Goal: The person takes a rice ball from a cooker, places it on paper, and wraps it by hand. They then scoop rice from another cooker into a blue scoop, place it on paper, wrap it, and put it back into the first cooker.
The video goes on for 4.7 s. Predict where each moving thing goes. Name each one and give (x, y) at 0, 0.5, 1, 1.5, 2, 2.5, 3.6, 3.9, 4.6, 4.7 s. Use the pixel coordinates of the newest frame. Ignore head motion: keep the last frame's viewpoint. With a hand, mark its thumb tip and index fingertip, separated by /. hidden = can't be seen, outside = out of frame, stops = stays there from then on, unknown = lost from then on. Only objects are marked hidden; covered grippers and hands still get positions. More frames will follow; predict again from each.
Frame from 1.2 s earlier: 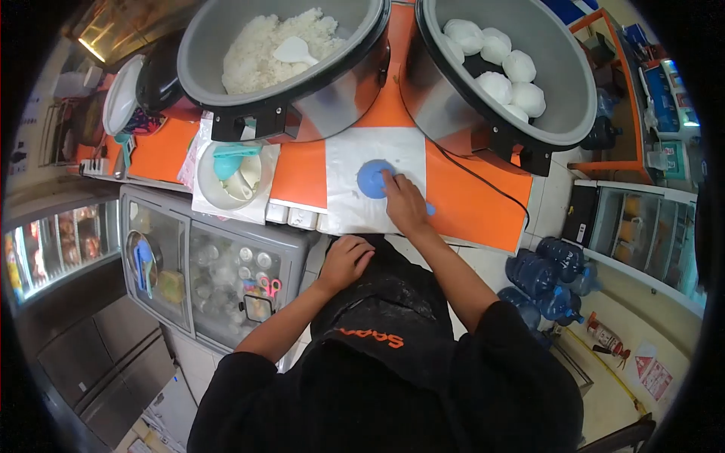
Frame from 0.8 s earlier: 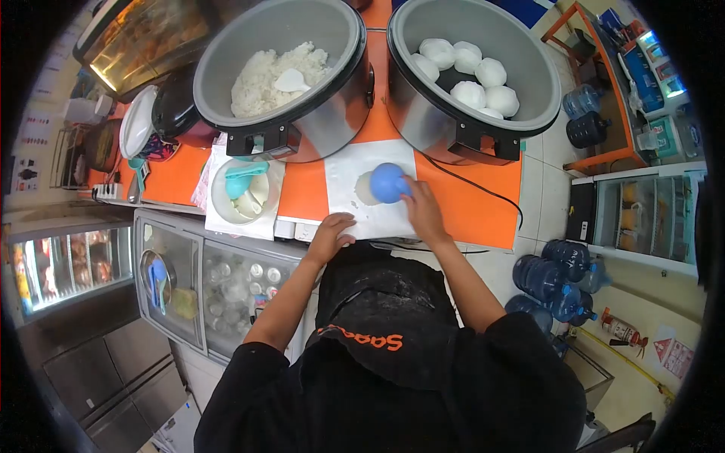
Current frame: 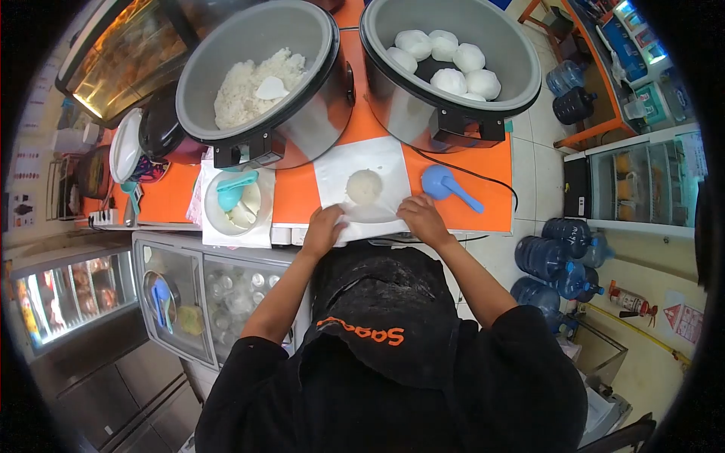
white wrapping paper sheet: (362, 190) (362, 201) (361, 196) (366, 194) (364, 194) (365, 204) stops
molded rice ball: (364, 187) (364, 187) (363, 197) (365, 198) (365, 198) (365, 204) stops
left hand: (348, 225)/(342, 214) (338, 218)/(337, 217) (339, 207)/(336, 204) (345, 187)/(343, 174) (341, 187)/(345, 173) (344, 213)/(349, 209) (345, 215)/(342, 204) (349, 221)/(346, 208) (352, 221)/(353, 196) (352, 222)/(352, 199)
right hand: (406, 217)/(401, 216) (398, 203)/(402, 204) (378, 225)/(368, 212) (379, 231)/(372, 217) (381, 177)/(369, 166) (393, 208)/(385, 205) (385, 205)/(382, 194) (389, 207)/(387, 204) (382, 193)/(382, 192) (378, 199)/(378, 196)

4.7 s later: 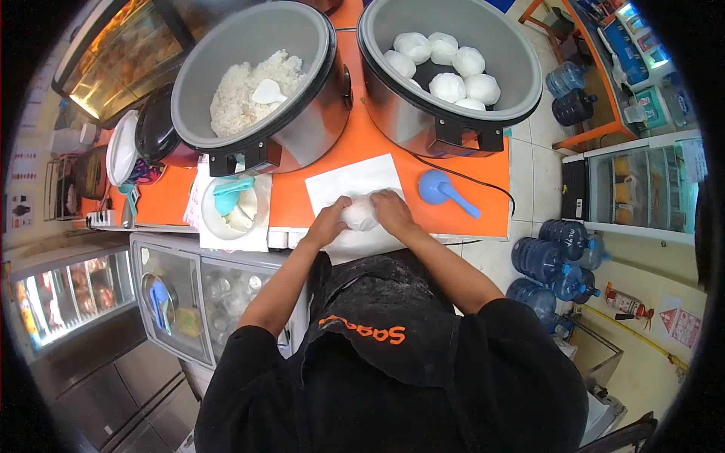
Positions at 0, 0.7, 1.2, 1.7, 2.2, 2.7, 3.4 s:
white wrapping paper sheet: (359, 213) (375, 224) (461, 199) (435, 61) (431, 64) (435, 69) (435, 69)
molded rice ball: (359, 213) (374, 224) (461, 199) (435, 61) (431, 64) (435, 69) (435, 69)
stack of white paper sheets: (359, 206) (359, 206) (377, 175) (361, 199) (361, 196) (361, 189) (365, 190)
left hand: (348, 227)/(348, 204) (355, 224)/(361, 208) (391, 228)/(402, 185) (369, 229)/(346, 186) (368, 228)/(348, 186) (367, 214)/(351, 169) (358, 195)/(356, 178)
right hand: (374, 205)/(374, 201) (387, 198)/(363, 204) (458, 191)/(451, 174) (428, 70)/(427, 56) (428, 64)/(425, 58) (431, 43)/(425, 34) (457, 208)/(461, 195)

